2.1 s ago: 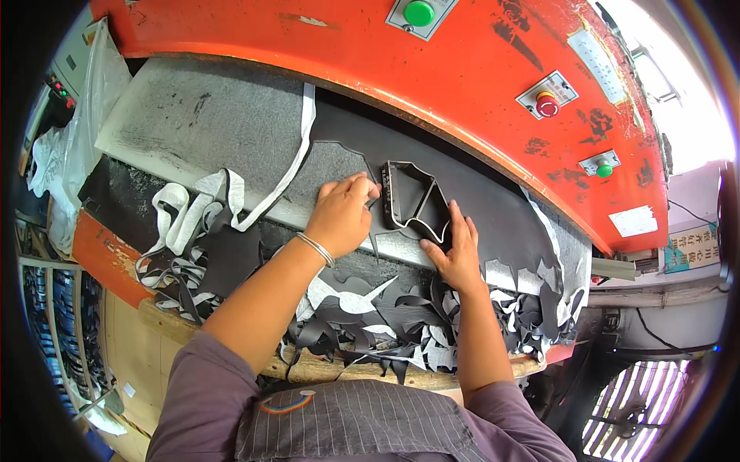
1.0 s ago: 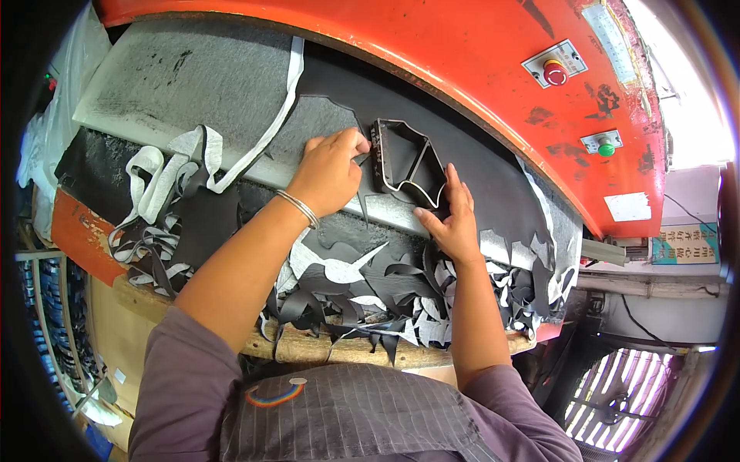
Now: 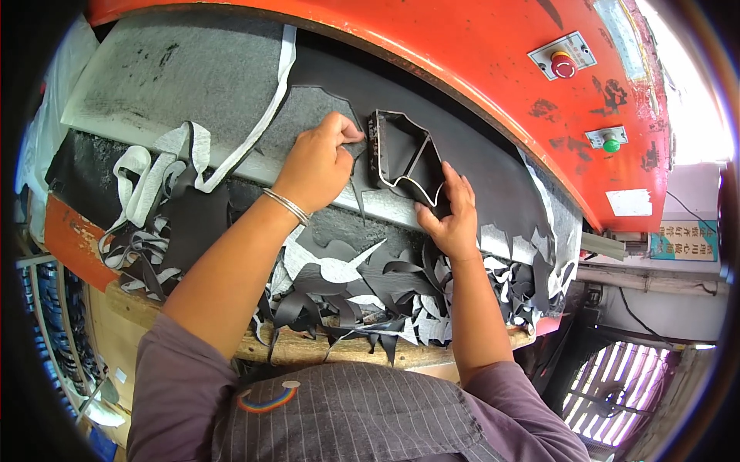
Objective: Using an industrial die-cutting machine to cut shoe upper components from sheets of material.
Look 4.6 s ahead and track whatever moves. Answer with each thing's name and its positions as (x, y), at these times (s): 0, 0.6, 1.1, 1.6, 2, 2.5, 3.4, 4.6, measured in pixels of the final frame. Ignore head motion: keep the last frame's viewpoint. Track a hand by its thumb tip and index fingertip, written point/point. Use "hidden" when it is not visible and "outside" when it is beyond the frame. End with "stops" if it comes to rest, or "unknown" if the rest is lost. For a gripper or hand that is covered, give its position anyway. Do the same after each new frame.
metal cutting die: (405, 157) (411, 160) (396, 158) (396, 158) (396, 158) (396, 158) (438, 189) (454, 175)
sliding press table with grey cutting board: (324, 202) (324, 202) (324, 202) (324, 202) (344, 209) (323, 206) (379, 225) (379, 225)
cut shoe piece, black with pale backing: hidden hidden hidden hidden hidden hidden (384, 192) (280, 259)
left hand: (338, 149)/(348, 133) (346, 164)/(358, 146) (337, 157)/(343, 136) (424, 72)/(373, 90) (328, 352)/(320, 329) (345, 336)/(331, 316) (367, 211)/(364, 200) (431, 208)/(421, 189)
right hand: (420, 210)/(444, 166) (424, 213)/(447, 169) (428, 208)/(469, 164) (638, 216)/(651, 230) (351, 349)/(360, 323) (375, 336)/(376, 311) (425, 233)/(446, 186) (458, 218)/(482, 180)

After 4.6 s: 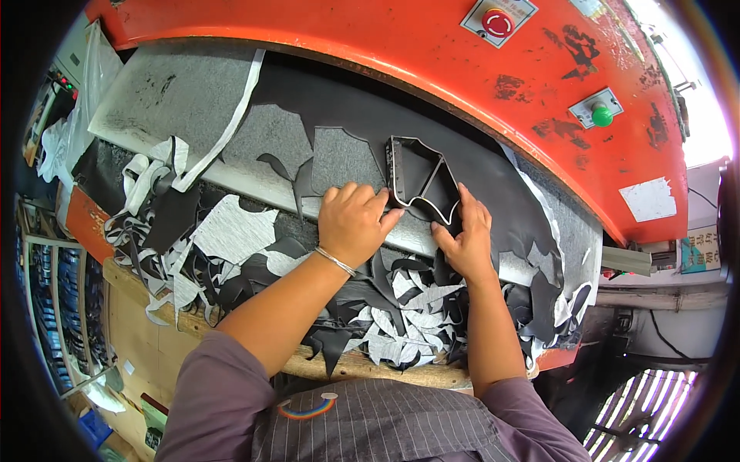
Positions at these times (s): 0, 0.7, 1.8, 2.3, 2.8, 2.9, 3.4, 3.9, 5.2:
metal cutting die: (423, 180) (416, 184) hidden (440, 220) (395, 262) (434, 242) (469, 215) (467, 212) hidden
sliding press table with grey cutting board: (330, 225) (330, 225) (282, 154) (343, 237) (343, 237) (343, 237) (343, 237) (343, 237) (372, 266)
cut shoe piece, black with pale backing: hidden hidden hidden hidden hidden (384, 236) (323, 271) stops
left hand: (397, 214)/(385, 194) (385, 207)/(370, 184) (396, 317)/(396, 297) (411, 269)/(412, 230) (392, 255)/(391, 215) (396, 250)/(387, 233) (372, 266)/(362, 232) (449, 243)/(442, 225) (387, 391)/(380, 367)
right hand: (436, 228)/(461, 187) (453, 219)/(494, 185) (427, 320)/(439, 299) (451, 260)/(466, 202) (401, 304)/(398, 262) (433, 282)/(437, 246) (467, 251)/(489, 206) (474, 249)/(495, 213) (422, 390)/(435, 364)

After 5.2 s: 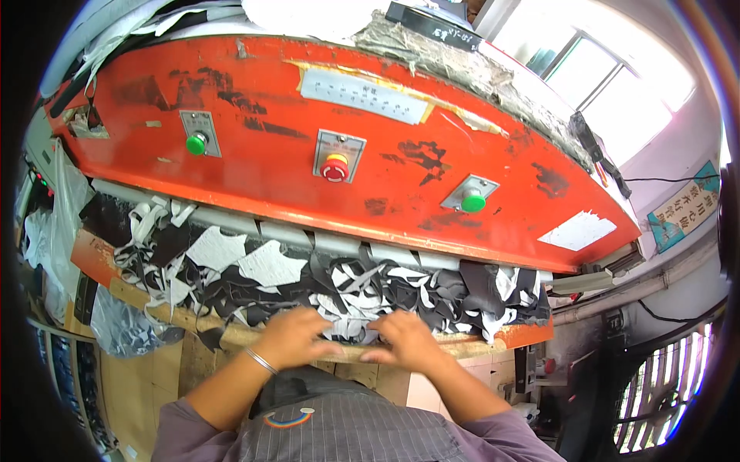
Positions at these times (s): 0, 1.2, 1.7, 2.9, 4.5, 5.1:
metal cutting die: hidden (384, 214) (425, 220) (423, 217) (419, 227) (412, 215)
sliding press table with grey cutting board: (318, 254) (339, 252) stops
cut shoe piece, black with pale backing: hidden hidden (384, 230) (334, 263) stops
left hand: (332, 343)/(324, 322) (383, 234)/(387, 198) (399, 232)/(395, 226) (422, 239)/(415, 226) (409, 238)/(410, 227) (404, 231)/(406, 217)
right hand: (368, 348)/(375, 321) (408, 234)/(413, 208) (432, 236)/(440, 218) (445, 215)/(437, 198) (443, 247)/(451, 221) (435, 238)/(453, 210)

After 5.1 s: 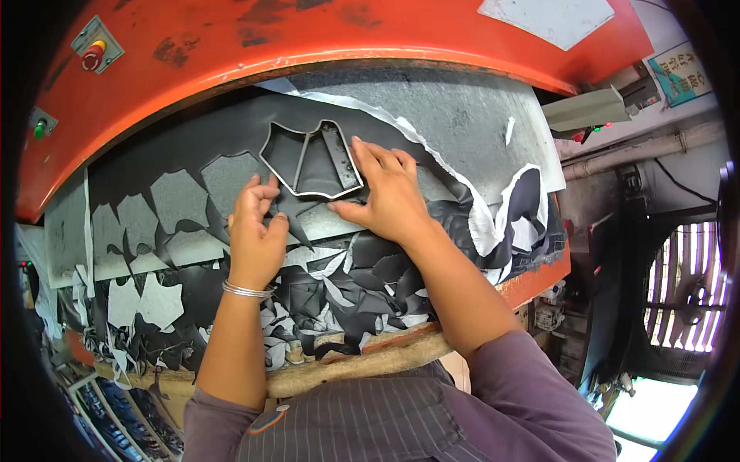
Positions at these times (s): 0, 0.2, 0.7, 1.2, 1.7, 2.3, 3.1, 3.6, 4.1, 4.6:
metal cutting die: (312, 159) (323, 167) (324, 168) hidden hidden (304, 170) (398, 312) (415, 331) stops
black leather sheet: (208, 136) (208, 136) (208, 136) (208, 136) (208, 136) (208, 136) (213, 147) (210, 146) (207, 160) (199, 163)
sliding press table with grey cutting board: (220, 263) (220, 263) (220, 263) (220, 263) (238, 232) (234, 239) stops
cut shoe piece, black with pale backing: (206, 295) (206, 295) (206, 295) (206, 295) (206, 295) (206, 295) (206, 295) (206, 295) (206, 295) (244, 318)
left hand: (279, 218)/(273, 194) (285, 223)/(280, 200) (265, 227)/(257, 207) unknown
right hand: (340, 209)/(362, 143) (345, 214)/(361, 155) (342, 227)/(365, 159) (180, 215)/(221, 160) (318, 389)/(315, 382) (311, 248)/(301, 181) (370, 315)/(364, 260) (359, 187)/(371, 141) (377, 193)/(388, 144) (389, 205)/(396, 156)

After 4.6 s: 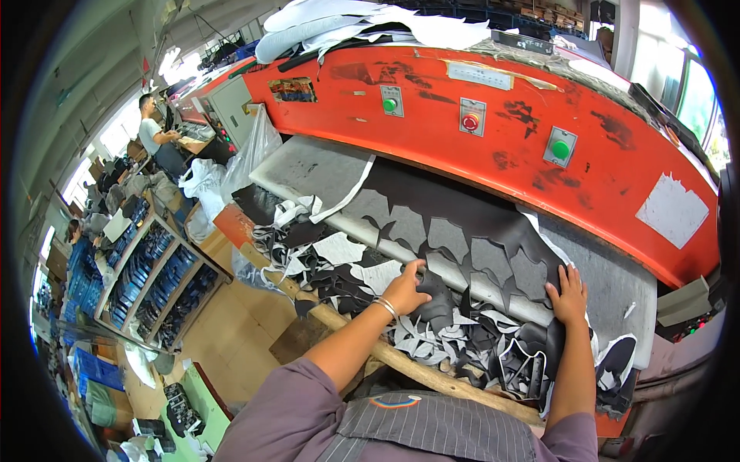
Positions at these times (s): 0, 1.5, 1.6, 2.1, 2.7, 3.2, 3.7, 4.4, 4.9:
black leather sheet: (453, 210) (447, 203) (447, 203) (447, 203) (447, 203) (447, 203) (472, 219) (505, 240) (477, 230)
cut shoe piece, black with pale backing: (339, 248) (342, 241) (343, 231) (309, 276) (332, 299) (256, 344) hidden hidden hidden
cut shoe piece, black with pale backing: (377, 275) (369, 249) (355, 256) (348, 294) (360, 324) (269, 360) outside hidden hidden
left hand: (431, 296)/(421, 273) (333, 244)/(330, 235) (331, 240)/(334, 232) (301, 275)/(304, 270) (330, 306)/(332, 301) (260, 365)/(259, 358) (229, 444)/(225, 446) (420, 286)/(420, 259) (366, 296)/(366, 293)
right hand: (549, 289)/(563, 268) (369, 239)/(375, 239) (359, 245)/(365, 244) (333, 268)/(339, 263) (360, 303)/(360, 296) (336, 306)/(325, 296) (500, 219)/(514, 205) (572, 295)/(588, 290) (577, 326)/(589, 327)

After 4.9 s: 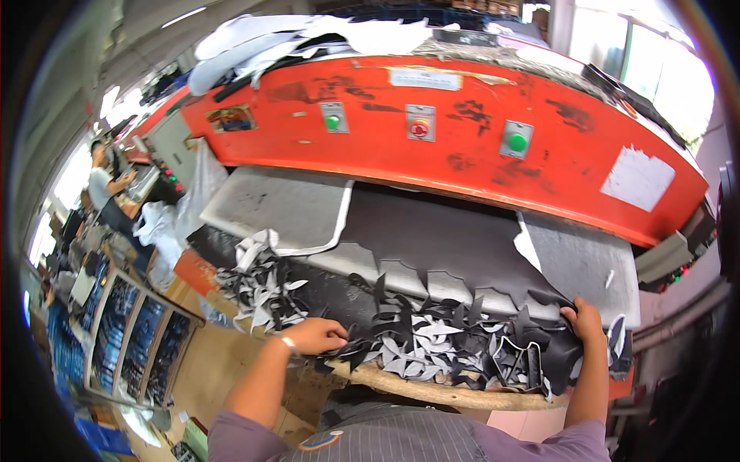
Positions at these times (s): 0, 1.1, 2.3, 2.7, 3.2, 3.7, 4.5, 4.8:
metal cutting die: (517, 364) hidden (366, 228) (360, 224) hidden hidden (375, 232) (382, 224)
black leather sheet: (437, 240) (404, 231) (429, 239) stops
sliding press table with grey cutting board: (399, 295) (399, 295) (399, 295) (399, 295) (399, 295) (338, 276) (344, 272) (344, 272)
left hand: (342, 341)/(341, 336) (327, 236)/(330, 223) (327, 222)/(328, 199) (328, 221)/(327, 198) (268, 175)/(268, 176) (281, 340)/(279, 339) (359, 258)/(358, 249) (359, 257)/(350, 216)
right hand: (560, 314)/(573, 312) (418, 257)/(419, 253) (364, 249)/(379, 221) (362, 246)/(378, 216) (502, 172)/(543, 163) (320, 376)/(327, 357) (381, 265)/(383, 220) (391, 248)/(396, 217)

